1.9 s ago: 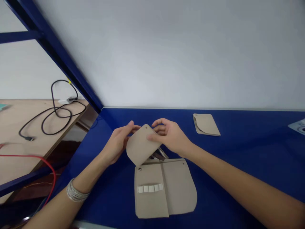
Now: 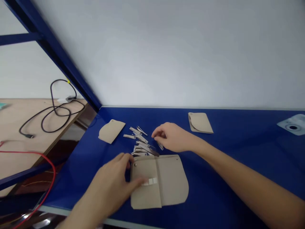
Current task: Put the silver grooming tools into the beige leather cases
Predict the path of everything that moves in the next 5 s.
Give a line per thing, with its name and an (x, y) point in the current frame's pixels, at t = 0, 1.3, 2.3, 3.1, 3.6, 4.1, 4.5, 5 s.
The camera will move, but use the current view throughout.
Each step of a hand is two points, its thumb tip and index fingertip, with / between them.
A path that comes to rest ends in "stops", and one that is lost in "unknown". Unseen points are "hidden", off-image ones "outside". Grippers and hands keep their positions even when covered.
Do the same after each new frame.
beige leather case: (159, 181) (146, 150) (148, 154) (119, 124) (116, 116) (140, 143) (144, 149) (143, 149)
silver nail clipper: (160, 144) (146, 127) (143, 132) (105, 104) (100, 101) (133, 122) (138, 127) (138, 126)
silver nail clipper: hidden hidden hidden hidden (141, 136) (159, 117) (151, 125) (148, 129)
left hand: (142, 174)/(136, 164) (143, 127)/(143, 128) (145, 135)/(147, 132) (106, 108)/(110, 102) (103, 102)/(110, 101) (138, 126)/(138, 125) (143, 133)/(143, 128) (142, 131)/(142, 129)
right hand: (156, 141)/(153, 142) (152, 127)/(147, 128) (151, 131)/(144, 133) (152, 133)/(150, 132) (140, 136)/(139, 132) (158, 120)/(157, 118) (149, 127)/(151, 122) (152, 127)/(149, 129)

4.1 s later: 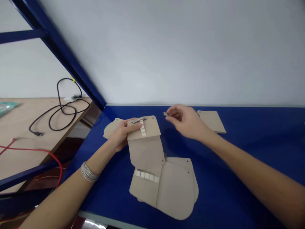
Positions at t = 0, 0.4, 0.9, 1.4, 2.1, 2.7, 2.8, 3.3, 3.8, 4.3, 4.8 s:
beige leather case: (145, 142) (150, 150) (149, 150) (149, 151) (146, 151) (134, 133) (113, 123) (119, 124) (132, 133) (148, 143) (148, 144)
silver nail clipper: (139, 121) (144, 126) (144, 125) (146, 125) (144, 127) (129, 110) (113, 101) (113, 101) (127, 111) (141, 121) (142, 122)
silver nail clipper: (166, 114) (158, 124) (155, 127) (153, 130) (149, 133) (130, 113) (112, 104) (113, 104) (127, 114) (141, 125) (142, 127)
large silver nail clipper: hidden hidden hidden hidden hidden hidden hidden (151, 140) (156, 132) (162, 121) (155, 129)
left hand: (144, 125)/(143, 123) (150, 133)/(149, 127) (148, 130)/(148, 127) (149, 130)/(150, 129) (148, 132)/(150, 129) (129, 115)/(135, 114) (114, 106)/(121, 106) (111, 106)/(119, 103) unknown
right hand: (166, 119)/(164, 116) (156, 126)/(158, 120) (159, 126)/(156, 128) (158, 129)/(154, 131) (154, 133)/(149, 133) (158, 117)/(155, 112) (157, 129)/(156, 128) (152, 143)/(148, 139) (152, 146)/(147, 146) (160, 121)/(157, 110) (157, 129)/(157, 128)

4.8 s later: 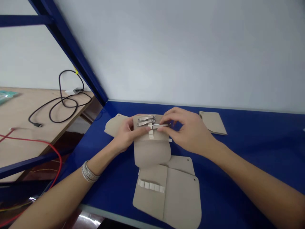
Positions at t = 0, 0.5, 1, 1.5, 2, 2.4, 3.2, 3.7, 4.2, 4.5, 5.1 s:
beige leather case: (152, 141) (151, 142) (150, 146) (153, 147) (151, 146) (119, 122) (133, 122) (136, 126) (142, 129) (133, 123) (136, 126)
silver nail clipper: (146, 118) (147, 120) (148, 121) (149, 122) (147, 120) (139, 113) (126, 100) (127, 102) (133, 106) (126, 101) (127, 103)
silver nail clipper: (146, 123) (147, 124) (147, 126) (149, 125) (148, 124) (140, 117) (125, 104) (128, 105) (134, 110) (126, 103) (127, 105)
large silver nail clipper: (160, 126) (157, 129) (157, 130) (154, 131) (151, 129) (117, 106) (124, 107) (128, 109) (135, 113) (126, 107) (128, 109)
flat silver nail file: hidden hidden hidden hidden hidden (154, 148) (154, 148) (154, 148) (154, 148) (154, 148) (161, 137)
left hand: (152, 129)/(152, 118) (152, 128)/(155, 120) (153, 129)/(155, 121) (151, 129)/(155, 122) (150, 124)/(153, 118) (120, 103)/(124, 104) (126, 105)/(128, 99) (130, 108)/(129, 99) (136, 117)/(135, 102) (126, 110)/(128, 99) (130, 112)/(130, 99)
right hand: (161, 126)/(161, 125) (163, 126)/(156, 128) (164, 129)/(156, 130) (159, 131)/(152, 131) (160, 127)/(157, 129) (164, 126)/(162, 128) (153, 140)/(150, 140) (156, 132)/(152, 131) (163, 131)/(159, 126) (165, 138)/(163, 138) (158, 149)/(153, 148)

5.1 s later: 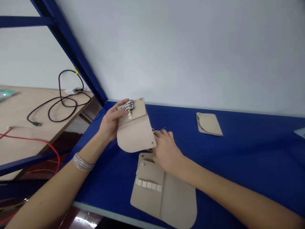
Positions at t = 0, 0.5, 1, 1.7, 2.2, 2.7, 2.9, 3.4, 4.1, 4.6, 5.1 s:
beige leather case: (135, 126) (141, 128) (150, 132) (144, 126) (142, 124) (148, 130) (146, 131) (149, 147) (161, 153) (157, 149) (157, 143)
silver nail clipper: (126, 103) (131, 106) (140, 113) (132, 107) (130, 107) (138, 112) (137, 112) (143, 120) (153, 125) (151, 125) (147, 122)
silver nail clipper: (126, 106) (131, 109) (141, 117) (132, 110) (131, 110) (139, 115) (137, 116) (143, 123) (153, 130) (152, 129) (147, 126)
large silver nail clipper: (127, 109) (132, 112) (142, 120) (133, 113) (133, 113) (140, 118) (138, 119) (144, 127) (153, 134) (152, 133) (149, 129)
flat silver nail file: (158, 136) (165, 125) (168, 110) (140, 115) (140, 114) (149, 119) (146, 121) (150, 135) (160, 138) (158, 137) (156, 132)
thin silver pick tool: hidden hidden hidden (172, 139) hidden hidden hidden (178, 121) (175, 134) (164, 141) (158, 134)
left hand: (129, 112)/(130, 100) (136, 117)/(133, 102) (147, 126)/(140, 107) (139, 118)/(132, 102) (139, 117)/(131, 101) (144, 123)/(137, 106) (145, 125)/(138, 107) (149, 135)/(145, 111) (158, 141)/(154, 119) (158, 138)/(152, 117) (154, 134)/(151, 117)
right hand: (155, 149)/(151, 148) (164, 121)/(161, 120) (176, 103)/(180, 101) (166, 119)/(165, 118) (179, 137)/(175, 134) (179, 135)/(176, 131) (181, 135)/(176, 130) (179, 133)/(176, 127) (173, 135)/(181, 132) (165, 140)/(170, 138) (170, 148)/(170, 141)

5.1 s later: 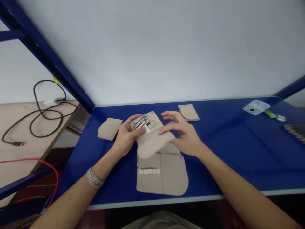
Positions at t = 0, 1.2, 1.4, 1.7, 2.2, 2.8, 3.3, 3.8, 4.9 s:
beige leather case: (151, 134) (154, 149) (153, 152) (151, 153) (110, 132) stops
beige leather case: (162, 174) (162, 174) (162, 174) (162, 174) (162, 174) (163, 175) (144, 156) (157, 159) (156, 160)
large silver nail clipper: hidden hidden hidden hidden (137, 125) (151, 125) (165, 130) (162, 134) (160, 137)
left hand: (147, 129)/(142, 116) (158, 134)/(157, 135) (158, 136)/(159, 138) (157, 137)/(156, 140) (111, 120)/(109, 122) (151, 175)/(140, 149) (140, 142)/(137, 132) (155, 137)/(156, 134) (153, 136)/(154, 134)
right hand: (161, 136)/(160, 131) (156, 132)/(155, 135) (157, 136)/(155, 137) (155, 135)/(154, 139) (137, 124)/(137, 121) (147, 125)/(147, 120) (168, 132)/(163, 130) (168, 134)/(161, 135) (163, 138)/(160, 135)

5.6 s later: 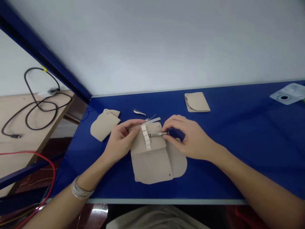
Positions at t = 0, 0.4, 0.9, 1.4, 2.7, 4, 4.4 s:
beige leather case: (151, 153) (152, 154) (151, 152) (153, 154) (133, 142) (117, 139) (135, 154)
large silver nail clipper: (158, 134) (158, 134) (159, 137) (155, 140) (129, 129) (118, 121) (136, 137)
small silver nail clipper: (139, 112) (139, 112) (139, 112) (139, 112) (146, 106) (119, 116) (137, 133)
silver nail clipper: (158, 138) (158, 138) (158, 138) (158, 138) (158, 138) (155, 135) (148, 125)
left hand: (143, 127)/(145, 122) (149, 135)/(146, 122) (150, 135)/(145, 122) (150, 137)/(146, 123) (129, 119)/(128, 116) (120, 113)/(118, 110) (138, 127)/(138, 124)
right hand: (167, 134)/(163, 133) (162, 136)/(155, 132) (165, 137)/(157, 137) (162, 139)/(155, 140) (139, 108)/(143, 100) (154, 135)/(155, 134) (149, 128)/(147, 125)

